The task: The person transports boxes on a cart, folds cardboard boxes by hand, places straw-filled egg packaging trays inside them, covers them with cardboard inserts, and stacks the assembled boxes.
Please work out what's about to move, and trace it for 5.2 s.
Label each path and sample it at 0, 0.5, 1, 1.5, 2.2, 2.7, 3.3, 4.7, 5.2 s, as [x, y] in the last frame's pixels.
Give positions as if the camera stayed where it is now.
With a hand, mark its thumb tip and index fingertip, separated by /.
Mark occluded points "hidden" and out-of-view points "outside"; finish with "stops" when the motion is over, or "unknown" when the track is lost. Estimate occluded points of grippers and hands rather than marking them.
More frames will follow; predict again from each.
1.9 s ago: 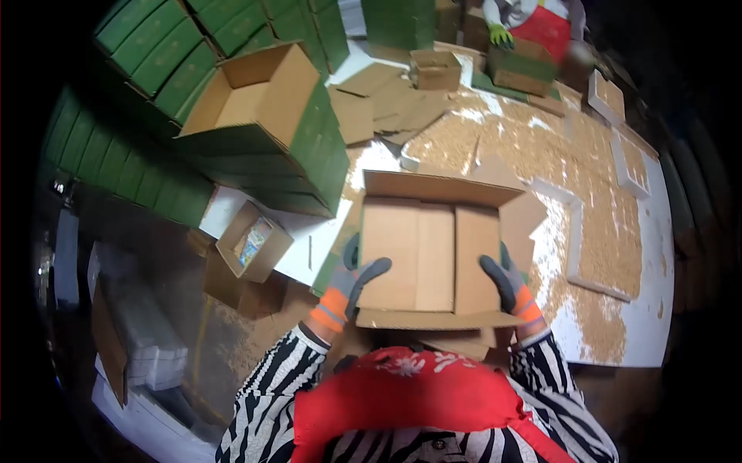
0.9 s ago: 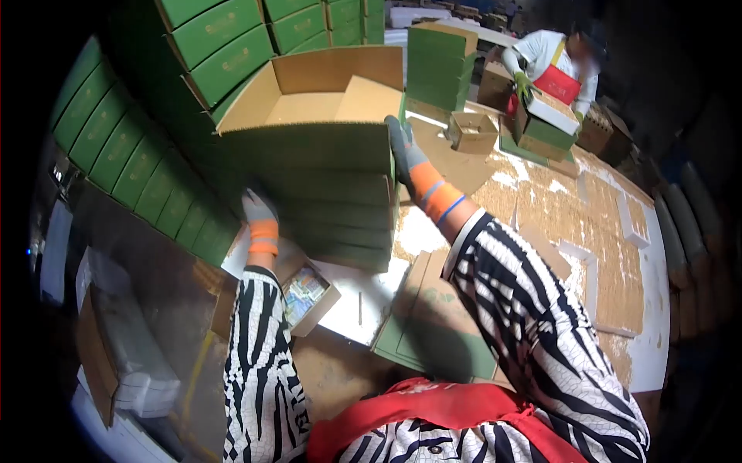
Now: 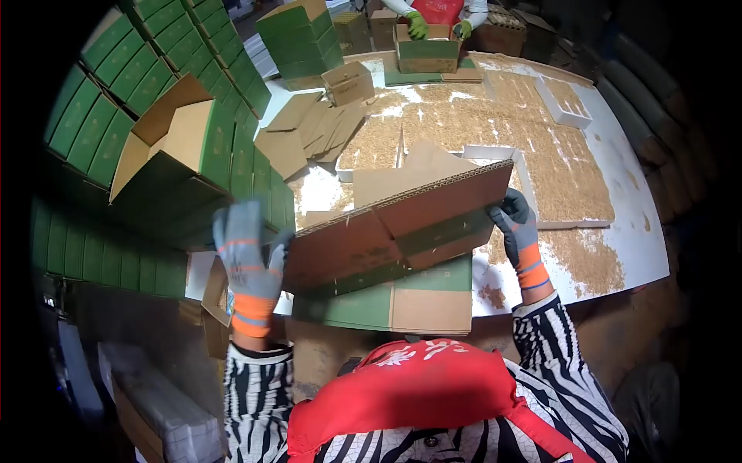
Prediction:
green and brown cardboard box: [392, 231] [380, 258] [342, 245] [319, 246] [352, 243] [359, 279] [354, 275] [367, 264] [371, 262]
straw-filled white foam tray: [572, 197] [572, 197] [572, 197] [572, 197] [572, 197] [575, 198] [552, 285] [357, 261] [319, 268]
left hand: [272, 236]/[260, 205] [293, 259]/[301, 252] [290, 237]/[276, 228] [292, 248]/[245, 219] [240, 248]/[277, 237] [289, 244]/[290, 235] [286, 246]/[292, 239] [285, 245]/[293, 241] [211, 304]/[205, 300]
right hand: [491, 210]/[494, 190] [419, 306]/[411, 269] [409, 328]/[413, 293] [328, 212]/[318, 168] [416, 295]/[425, 271] [555, 213]/[557, 214] [563, 317]/[575, 311] [402, 268]/[417, 248] [458, 181]/[464, 160]

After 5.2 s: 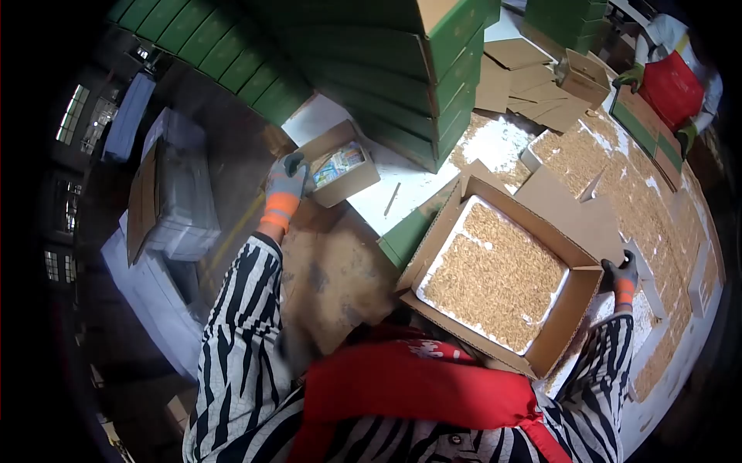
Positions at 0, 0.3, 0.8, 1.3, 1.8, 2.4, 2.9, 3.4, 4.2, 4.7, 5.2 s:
green and brown cardboard box: [499, 275] [499, 275] [499, 275] [499, 275] [503, 281] [508, 276] [503, 278] [502, 279] [546, 267] outside outside
brown cardboard insert sheet: [597, 231] [652, 244] [653, 257] [655, 229] [502, 281] [503, 280] [495, 275] [493, 279] [542, 279] outside hidden
small colorful packet: hidden hidden [353, 160] [459, 209] hidden hidden hidden hidden hidden hidden hidden
left hand: [305, 165]/[300, 156] [350, 161]/[347, 152] [352, 164]/[347, 152] [426, 213]/[446, 192] [447, 235]/[431, 184] [445, 234]/[444, 201] [437, 232]/[441, 199] [430, 225]/[450, 205] [457, 221]/[467, 206] [265, 2]/[294, 6] [291, 5]/[298, 6]
right hand: [606, 262]/[624, 250] [667, 281]/[667, 280] [655, 308]/[658, 304] [647, 327]/[661, 316] [514, 361]/[510, 346] [478, 329]/[493, 260] [492, 327]/[511, 265] [456, 306]/[461, 252] [594, 314]/[595, 282] outside outside

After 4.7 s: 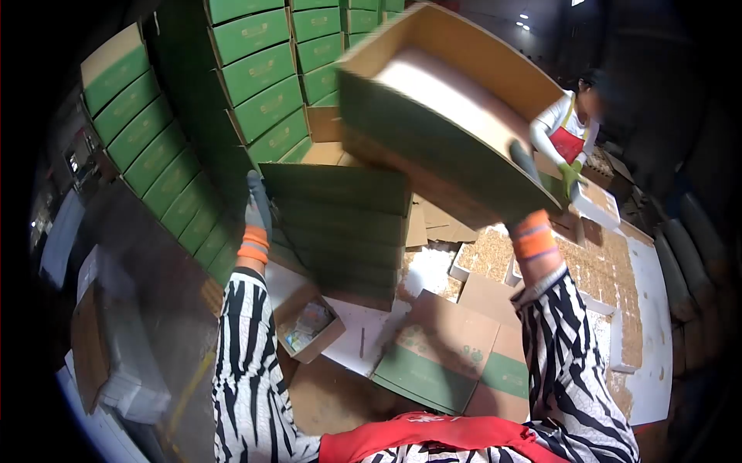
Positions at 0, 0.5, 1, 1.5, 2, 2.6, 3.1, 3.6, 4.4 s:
green and brown cardboard box: [446, 116] [334, 117] stops
green and brown cardboard box: [452, 359] [452, 359] [475, 365] [561, 348] [561, 359] [496, 364] [501, 353] [523, 354] [565, 360]
left hand: [251, 171]/[267, 176] [276, 180]/[274, 179] [418, 339]/[397, 324] [477, 337]/[485, 324] [475, 324]/[472, 327] [467, 386]/[469, 372] [362, 345]/[382, 317] [469, 331]/[426, 283] [499, 344]/[489, 326]
right hand: [519, 150]/[500, 146] [414, 152]/[409, 156] [523, 376]/[537, 377] [577, 350]/[592, 330] [543, 378]/[558, 348] [492, 423]/[484, 393] [514, 391]/[506, 367] [553, 341]/[566, 312] [576, 354]/[564, 343]

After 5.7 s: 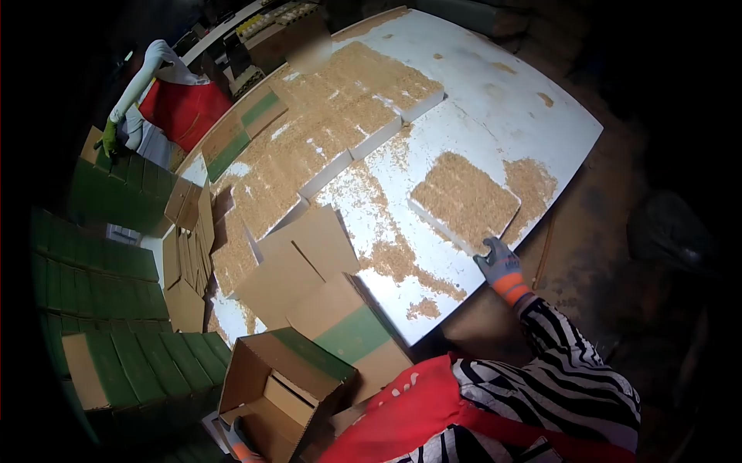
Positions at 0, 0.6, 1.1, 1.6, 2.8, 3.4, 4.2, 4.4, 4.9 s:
green and brown cardboard box: [284, 394] [291, 387] [277, 419] [317, 419] [280, 391] [280, 391] [280, 391] [278, 388] [279, 384]
straw-filled white foam tray: [464, 203] [456, 260] [267, 400] [252, 406] [289, 378] [289, 378] [289, 378] hidden hidden
brown cardboard insert sheet: [319, 237] [319, 237] hidden hidden [301, 224] [260, 251] [271, 370] [283, 385] [281, 389]
left hand: [235, 416]/[223, 410] [241, 407]/[226, 394] [226, 407]/[229, 390] [221, 414]/[226, 398] outside [239, 426]/[239, 429] [233, 436]/[217, 425] [249, 425]/[224, 419] [245, 429]/[234, 413]
right hand: [477, 258]/[486, 242] [493, 277]/[501, 255] [278, 427]/[273, 356] [251, 430]/[236, 361] [316, 215]/[313, 198] [304, 289]/[308, 265] [306, 393]/[295, 391] [312, 401]/[297, 391] [294, 392]/[258, 384]

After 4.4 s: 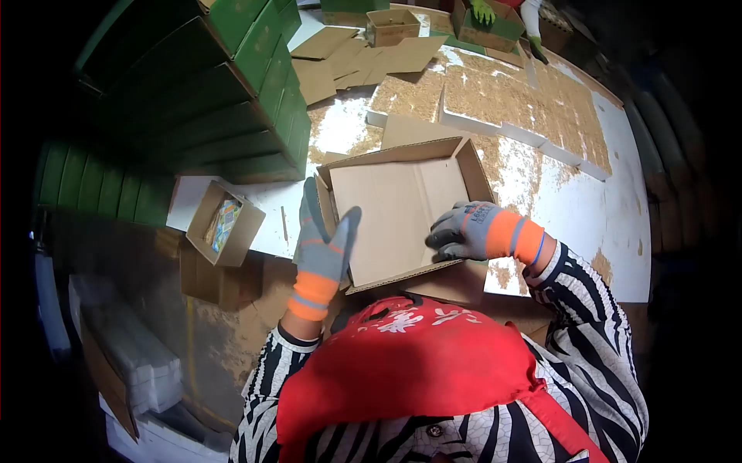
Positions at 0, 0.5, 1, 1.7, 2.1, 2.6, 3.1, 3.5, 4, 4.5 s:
green and brown cardboard box: [403, 214] [407, 212] [408, 215] outside hidden outside stops
green and brown cardboard box: [452, 281] [452, 281] [452, 281] [452, 281] [452, 281] [452, 281] [406, 218] [502, 205] [579, 277] [493, 272]
left hand: [345, 214]/[313, 182] [331, 215]/[325, 189] [377, 235]/[354, 217] [68, 115]/[73, 101] [103, 81]/[110, 69] [103, 107]/[94, 104] [318, 204]/[305, 199] [375, 222]/[370, 177] [373, 220]/[367, 213] [344, 166]/[328, 144]
right hand: [447, 253]/[432, 233] [441, 231]/[416, 192] [452, 209]/[452, 187] [489, 24]/[479, 1] unknown

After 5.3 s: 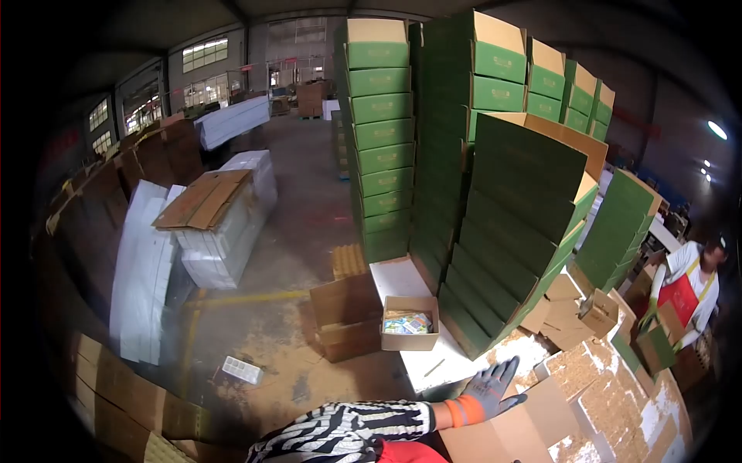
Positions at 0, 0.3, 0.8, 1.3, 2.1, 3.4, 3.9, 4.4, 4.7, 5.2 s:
green and brown cardboard box: [510, 438] [514, 437] [504, 432] [486, 426] [482, 420] [506, 440] [514, 438] stops
straw-filled white foam tray: outside outside outside outside outside [520, 435] [518, 439] [512, 441] stops
brown cardboard insert sheet: [547, 409] [547, 409] [547, 409] [547, 409] [547, 409] [547, 409] [547, 409] [543, 401] [593, 417] [612, 418]
left hand: [517, 398]/[504, 367] [541, 424]/[539, 394] [503, 389]/[506, 377] [503, 395]/[503, 382] [506, 392]/[508, 380] [509, 387]/[510, 375] [529, 456]/[553, 442] [515, 462]/[540, 442] [502, 383]/[514, 369] [409, 319]/[400, 312]
right hand: outside/[541, 457] outside/[575, 462] outside outside unknown

